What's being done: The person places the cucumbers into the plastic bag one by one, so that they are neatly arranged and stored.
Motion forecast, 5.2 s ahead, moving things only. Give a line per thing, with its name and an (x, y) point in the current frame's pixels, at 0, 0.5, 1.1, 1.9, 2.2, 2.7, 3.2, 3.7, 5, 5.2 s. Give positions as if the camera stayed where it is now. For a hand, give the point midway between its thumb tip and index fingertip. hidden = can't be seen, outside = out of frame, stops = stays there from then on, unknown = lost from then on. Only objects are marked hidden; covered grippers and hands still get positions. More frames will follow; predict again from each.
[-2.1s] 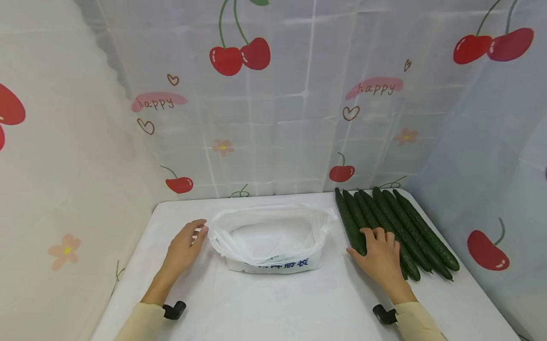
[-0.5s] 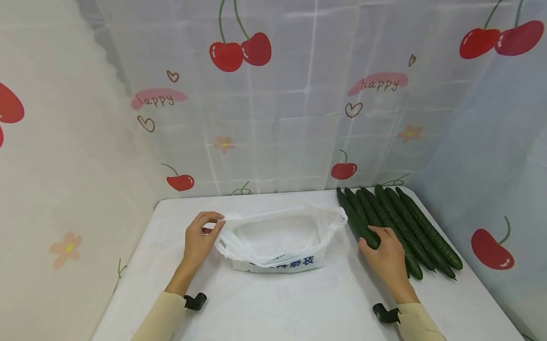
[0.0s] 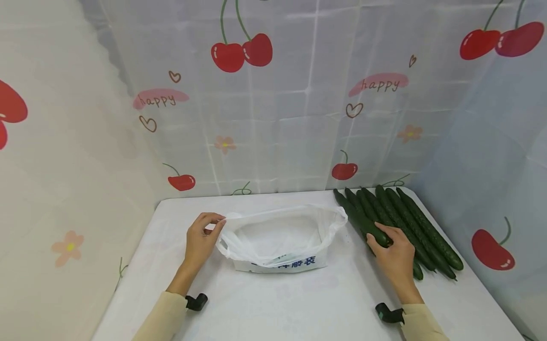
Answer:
tapered green cucumber: (362, 220) (366, 216) (373, 208) (335, 218) (320, 224) (300, 231) (283, 230) stops
right hand: (375, 230) (385, 224) (403, 223) (376, 228) (358, 231) (329, 233) (307, 230) (307, 228) (312, 229) (314, 229)

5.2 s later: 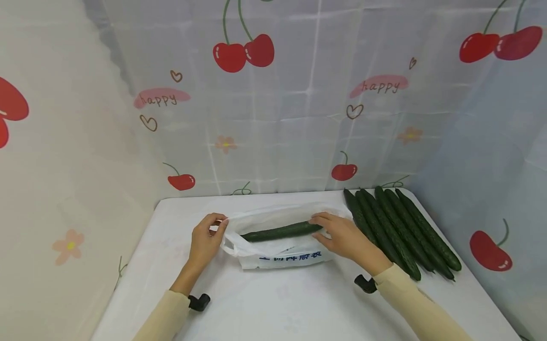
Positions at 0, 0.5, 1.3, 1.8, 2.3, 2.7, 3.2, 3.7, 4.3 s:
slender green cucumber: (361, 223) (361, 223) (362, 223) (359, 224) (358, 223) (357, 223) (359, 221) (364, 215) (370, 216)
right hand: (314, 230) (354, 208) (368, 234) (359, 235) (359, 235) (361, 235) (363, 230) (375, 223) (386, 222)

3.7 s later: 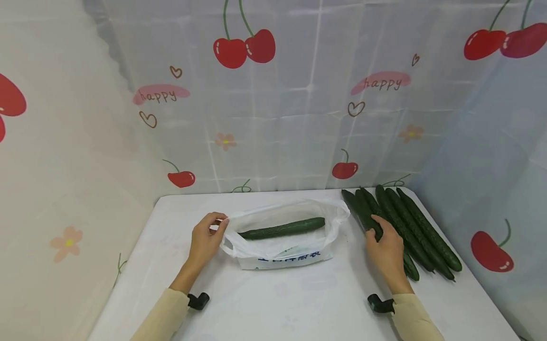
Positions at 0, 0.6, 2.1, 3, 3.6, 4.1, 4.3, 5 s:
slender green cucumber: (363, 214) (369, 215) (357, 206) (331, 219) (311, 223) (296, 225) (290, 224) (278, 222)
right hand: (375, 222) (387, 222) (385, 219) (363, 227) (339, 229) (319, 226) (313, 225) (297, 218)

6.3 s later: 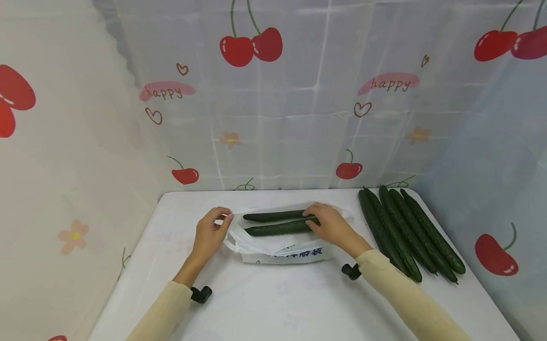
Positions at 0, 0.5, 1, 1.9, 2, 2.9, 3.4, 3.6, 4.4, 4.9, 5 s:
long curved green cucumber: (380, 235) (380, 235) (380, 235) (380, 235) (380, 235) (372, 233) (373, 232) (374, 233) (377, 225) (379, 217) (379, 216)
right hand: (307, 219) (313, 225) (341, 216) (374, 238) (374, 239) (377, 242) (379, 241) (380, 241) (387, 238) (391, 235) (391, 234)

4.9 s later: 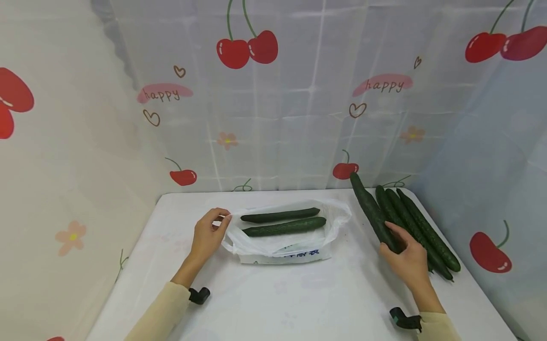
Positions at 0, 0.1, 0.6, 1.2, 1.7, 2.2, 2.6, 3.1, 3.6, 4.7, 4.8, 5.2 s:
long curved green cucumber: (374, 216) (375, 214) (372, 210) (363, 208) (354, 209) (340, 214) (332, 218) (320, 225) (306, 234) (279, 227) (276, 226) (271, 224)
right hand: (386, 234) (387, 233) (387, 230) (380, 229) (375, 229) (365, 232) (357, 233) (347, 240) (336, 245) (304, 231) (301, 229) (295, 226)

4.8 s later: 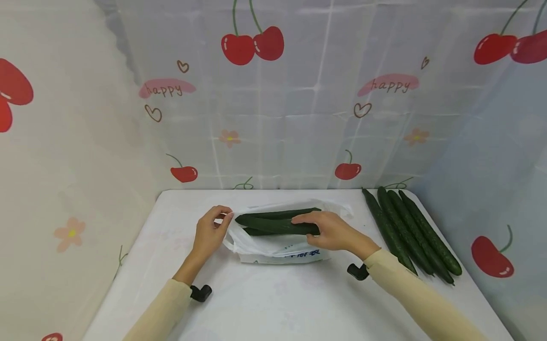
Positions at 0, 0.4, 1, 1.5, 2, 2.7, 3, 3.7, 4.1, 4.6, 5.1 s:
right hand: (302, 229) (297, 226) (303, 215) (303, 216) (307, 223) (348, 210) (372, 217) (400, 244) stops

